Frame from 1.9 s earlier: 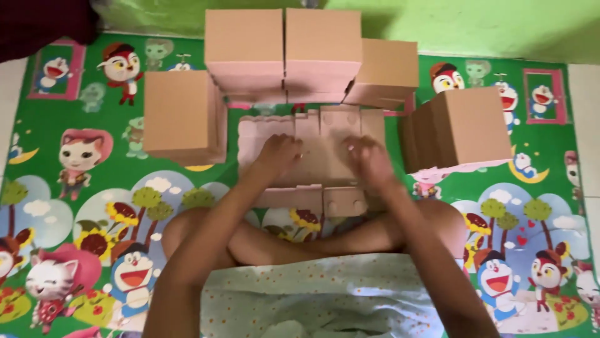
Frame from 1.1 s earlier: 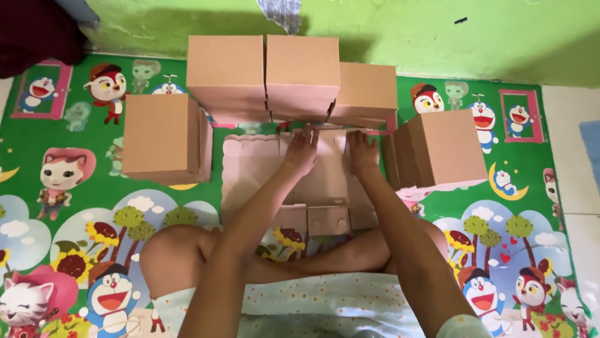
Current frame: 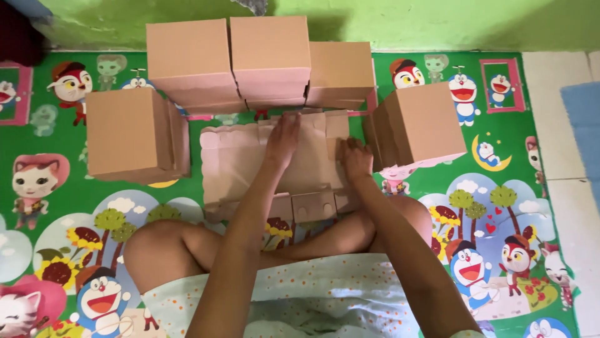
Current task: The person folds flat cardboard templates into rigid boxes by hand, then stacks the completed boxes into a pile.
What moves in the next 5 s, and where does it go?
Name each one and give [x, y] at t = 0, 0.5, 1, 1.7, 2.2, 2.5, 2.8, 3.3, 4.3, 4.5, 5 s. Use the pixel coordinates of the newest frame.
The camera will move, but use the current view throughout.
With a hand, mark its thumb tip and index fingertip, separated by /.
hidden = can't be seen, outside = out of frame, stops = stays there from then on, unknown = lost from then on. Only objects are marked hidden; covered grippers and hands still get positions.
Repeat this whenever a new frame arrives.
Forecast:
left hand: [297, 129]/[299, 113] [297, 128]/[299, 110] [296, 149]/[298, 116] [306, 173]/[309, 151] [310, 173]/[313, 153] [310, 172]/[311, 151] [307, 175]/[308, 156] [276, 136]/[269, 113] [276, 179]/[277, 154] [276, 178]/[278, 151] [261, 149]/[262, 141]
right hand: [345, 152]/[341, 141] [344, 158]/[343, 136] [349, 151]/[345, 137] [339, 156]/[343, 133] [339, 162]/[336, 133] [325, 156]/[313, 136] [307, 152]/[293, 136] [312, 155]/[293, 141] [299, 146]/[277, 135] [292, 141]/[274, 134] [293, 149]/[275, 142]

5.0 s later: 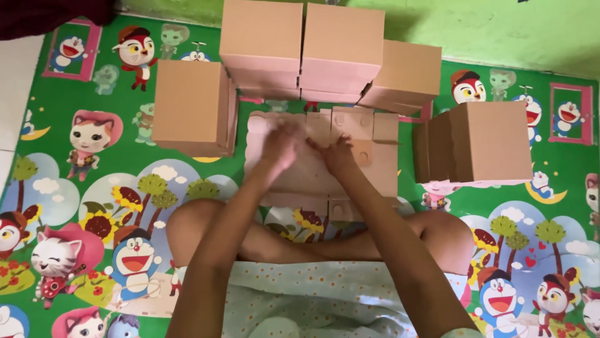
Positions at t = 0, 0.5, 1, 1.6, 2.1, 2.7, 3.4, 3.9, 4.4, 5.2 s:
flat brown cardboard box template: [322, 164] [322, 164] [319, 166] [319, 165] [322, 163] [322, 162] [318, 161] [318, 164] [322, 165] [350, 187]
left hand: [294, 147]/[296, 139] [277, 160]/[282, 125] [285, 176]/[280, 147] [288, 176]/[282, 152] [288, 174]/[283, 152] [264, 158]/[260, 133] [271, 164]/[255, 138] [269, 170]/[256, 148] [347, 172]/[342, 160] [335, 197]/[329, 189]
right hand: [327, 151]/[309, 141] [336, 162]/[306, 138] [333, 176]/[306, 140] [322, 176]/[308, 140] [304, 172]/[288, 139] [275, 160]/[264, 135] [268, 164]/[260, 132] [263, 146]/[248, 129] [344, 213]/[355, 217] [383, 221]/[389, 228]

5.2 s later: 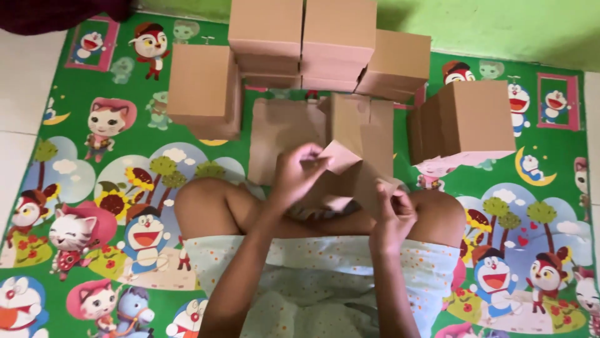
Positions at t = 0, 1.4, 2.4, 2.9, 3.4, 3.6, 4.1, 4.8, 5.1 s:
flat brown cardboard box template: [347, 155] [334, 169] [316, 151] [312, 152] [315, 154] [315, 155] [315, 154] [317, 153] [319, 150]
left hand: [333, 161]/[328, 156] [354, 201]/[347, 190] [355, 207]/[343, 212] [337, 216]/[331, 214] [333, 210]/[331, 200] stops
right hand: [376, 187]/[381, 192] [343, 197]/[365, 192] [348, 197]/[350, 194] [363, 194]/[363, 195] [347, 205]/[346, 204] [346, 205]/[345, 205] [344, 205]/[343, 207] stops

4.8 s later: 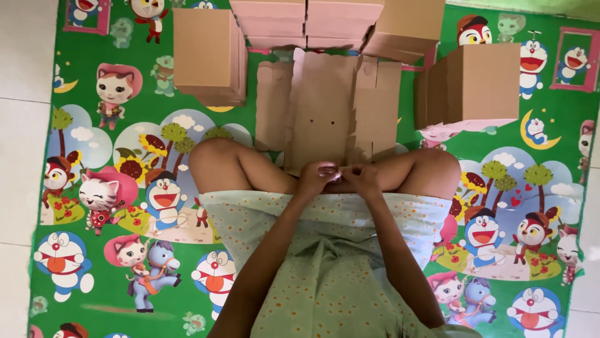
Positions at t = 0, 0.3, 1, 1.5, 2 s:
left hand: [339, 177]/[335, 164] [341, 177]/[336, 164] [342, 178]/[339, 167] [336, 176]/[338, 168] [343, 139]/[340, 133]
right hand: [344, 172]/[348, 173] [345, 172]/[349, 175] [350, 177]/[347, 174] [341, 176]/[342, 173] [332, 170]/[336, 167]

